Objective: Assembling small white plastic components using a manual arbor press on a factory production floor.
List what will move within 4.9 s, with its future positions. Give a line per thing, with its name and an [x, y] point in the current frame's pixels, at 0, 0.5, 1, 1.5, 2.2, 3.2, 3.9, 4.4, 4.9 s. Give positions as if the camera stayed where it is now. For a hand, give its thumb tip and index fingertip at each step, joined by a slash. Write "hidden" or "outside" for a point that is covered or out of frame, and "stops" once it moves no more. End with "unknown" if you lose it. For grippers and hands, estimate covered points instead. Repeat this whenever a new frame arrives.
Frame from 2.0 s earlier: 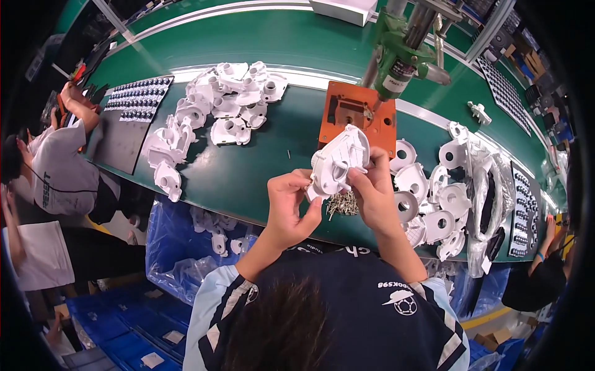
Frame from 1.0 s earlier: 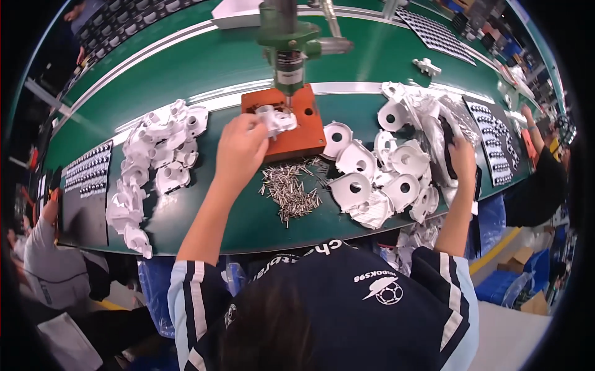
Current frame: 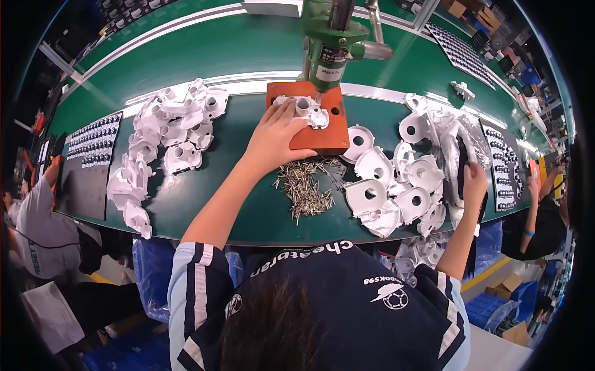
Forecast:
metal press lever with red knob: [376, 20] [376, 20] [376, 20] [376, 20] [376, 20] [376, 20] [376, 20] [387, 21] [398, 97]
small metal pin: hidden hidden hidden hidden [307, 172] [318, 101] hidden hidden hidden
right hand: [463, 166]/[466, 162] [328, 106]/[327, 100] [318, 117]/[316, 108] [316, 174]/[317, 170] [318, 175]/[320, 171] [317, 100]/[320, 95] [326, 118]/[321, 104] outside [398, 222]/[419, 206]

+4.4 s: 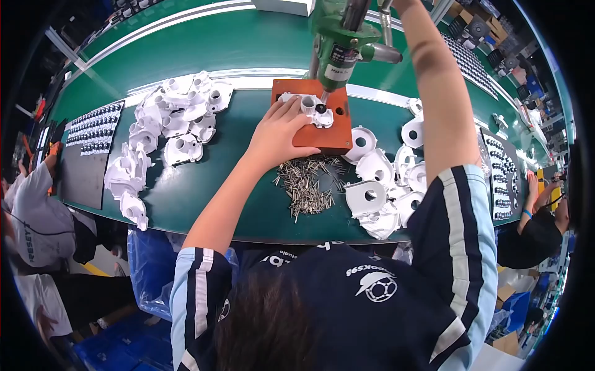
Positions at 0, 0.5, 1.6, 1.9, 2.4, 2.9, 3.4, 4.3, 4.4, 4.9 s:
white plastic housing assembly: [309, 109] [301, 111] [264, 34] stops
white plastic housing: [182, 149] [182, 149] [187, 150] [192, 165] [298, 145] [355, 174] [307, 115] [300, 109] [300, 110] [310, 107]
white plastic cover with hole: hidden hidden [432, 127] [427, 111] [307, 158] [333, 185] hidden hidden hidden hidden
metal press lever with red knob: [386, 22] [396, 102] [374, 28] stops
left hand: [312, 149]/[306, 121] [306, 146]/[289, 109] [204, 138]/[190, 119] [200, 177]/[192, 157] [273, 152]/[293, 140] [330, 185]/[317, 150] [273, 134]/[285, 114] [284, 125]/[294, 113] [283, 126]/[294, 115] [302, 125]/[304, 111]
right hand: outside [394, 223]/[415, 208] [433, 136]/[434, 123] [441, 104]/[431, 95] [287, 144]/[297, 106] [315, 141]/[315, 107] [448, 141]/[452, 138] [454, 132]/[454, 129] [458, 131]/[458, 130] [431, 103]/[431, 100]

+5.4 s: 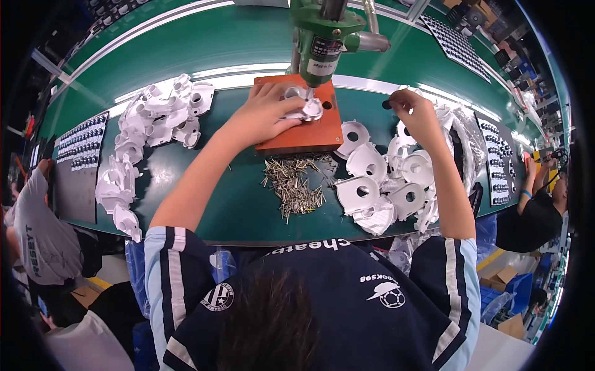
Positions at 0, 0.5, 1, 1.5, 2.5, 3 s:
small black round cap: [387, 105] [362, 109] [309, 102] stops
small metal pin: hidden hidden hidden hidden [314, 151] [312, 96]
left hand: [292, 121]/[297, 105] [302, 150]/[297, 117] [302, 150]/[298, 115] [302, 146]/[297, 114] [297, 131]/[294, 113] [298, 131]/[295, 112]
right hand: [394, 103]/[391, 99] [368, 104]/[367, 101] [310, 99]/[309, 97] [308, 108]/[320, 99] [323, 149]/[318, 144] [313, 94]/[312, 87]

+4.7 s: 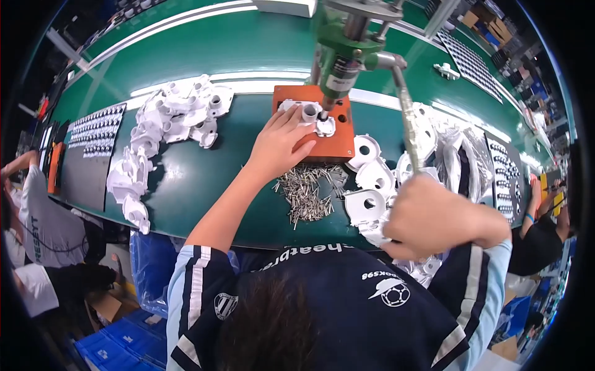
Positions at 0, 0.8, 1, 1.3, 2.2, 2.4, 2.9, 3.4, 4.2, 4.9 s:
white plastic housing: [310, 116] [312, 126] [316, 126] [307, 120] [276, 113] [258, 83] [373, 86] stops
white plastic cover with hole: [425, 136] [425, 136] [425, 136] [423, 150] [439, 164] [418, 188] [386, 190] [327, 157] [315, 172] [341, 191]
white plastic housing: hidden hidden hidden hidden hidden hidden [193, 109] [275, 129] [294, 161] [327, 184]
metal press lever with red knob: [407, 121] [382, 37] stops
small black round cap: [323, 116] [323, 116] [323, 116] [309, 99] [281, 91] [258, 60] hidden hidden hidden hidden
left hand: [308, 141]/[308, 125] [307, 121]/[309, 98] [306, 120]/[309, 101] [303, 112]/[305, 88] [286, 111]/[277, 80] [270, 78]/[256, 59] [208, 117]/[198, 106] [245, 159]/[243, 153] [283, 189]/[283, 171] [301, 204]/[296, 192]
right hand: [403, 248]/[427, 224] [420, 66]/[403, 67] [423, 106]/[417, 104] [426, 151]/[412, 132] [439, 171]/[430, 145] [430, 195]/[417, 153] [415, 185]/[381, 160] [315, 173]/[333, 129] [308, 180]/[320, 147] [326, 205]/[344, 166]

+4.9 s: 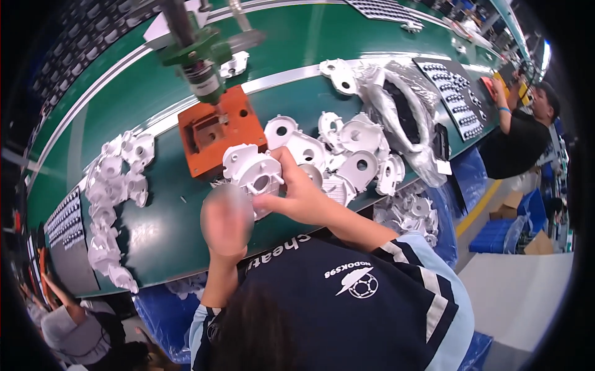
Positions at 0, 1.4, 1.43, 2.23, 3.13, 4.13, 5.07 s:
white plastic housing: [251, 176] [208, 129] stops
small black round cap: hidden [280, 107] [271, 109] [226, 120] stops
small metal pin: hidden hidden hidden hidden [249, 180] [231, 111] hidden
left hand: [238, 207]/[228, 199] [206, 146]/[201, 145] [207, 147]/[202, 146] [234, 161]/[212, 139] stops
right hand: [259, 196]/[260, 151] [290, 102]/[294, 103] [277, 105]/[282, 107] [236, 119]/[245, 114] [255, 174]/[256, 169] [229, 112]/[230, 109] [239, 118]/[235, 110]

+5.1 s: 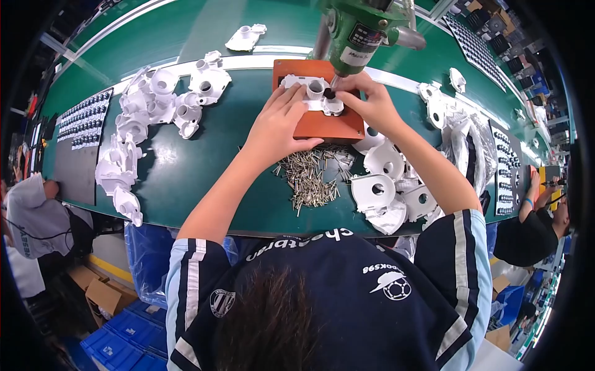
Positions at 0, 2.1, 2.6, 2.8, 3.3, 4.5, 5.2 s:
white plastic housing: [314, 95] [309, 97] [309, 97] [309, 97] [309, 97] [319, 95] [279, 75]
white plastic housing: [245, 37] hidden hidden hidden [223, 135] [233, 142] [233, 142]
white plastic cover with hole: [433, 104] [433, 104] [438, 99] [425, 91] [438, 93] [452, 104] [452, 151]
left hand: [314, 138]/[305, 102] [294, 29]/[304, 33] [329, 32]/[333, 25] [295, 35]/[296, 20] [215, 154]/[204, 125] [317, 102]/[311, 82] [301, 65]/[293, 55]
right hand: [338, 97]/[336, 86] [395, 87]/[386, 88] [405, 108]/[419, 91] [403, 104]/[412, 81] [431, 101]/[435, 86] [444, 110]/[453, 94] [440, 164]/[446, 136]

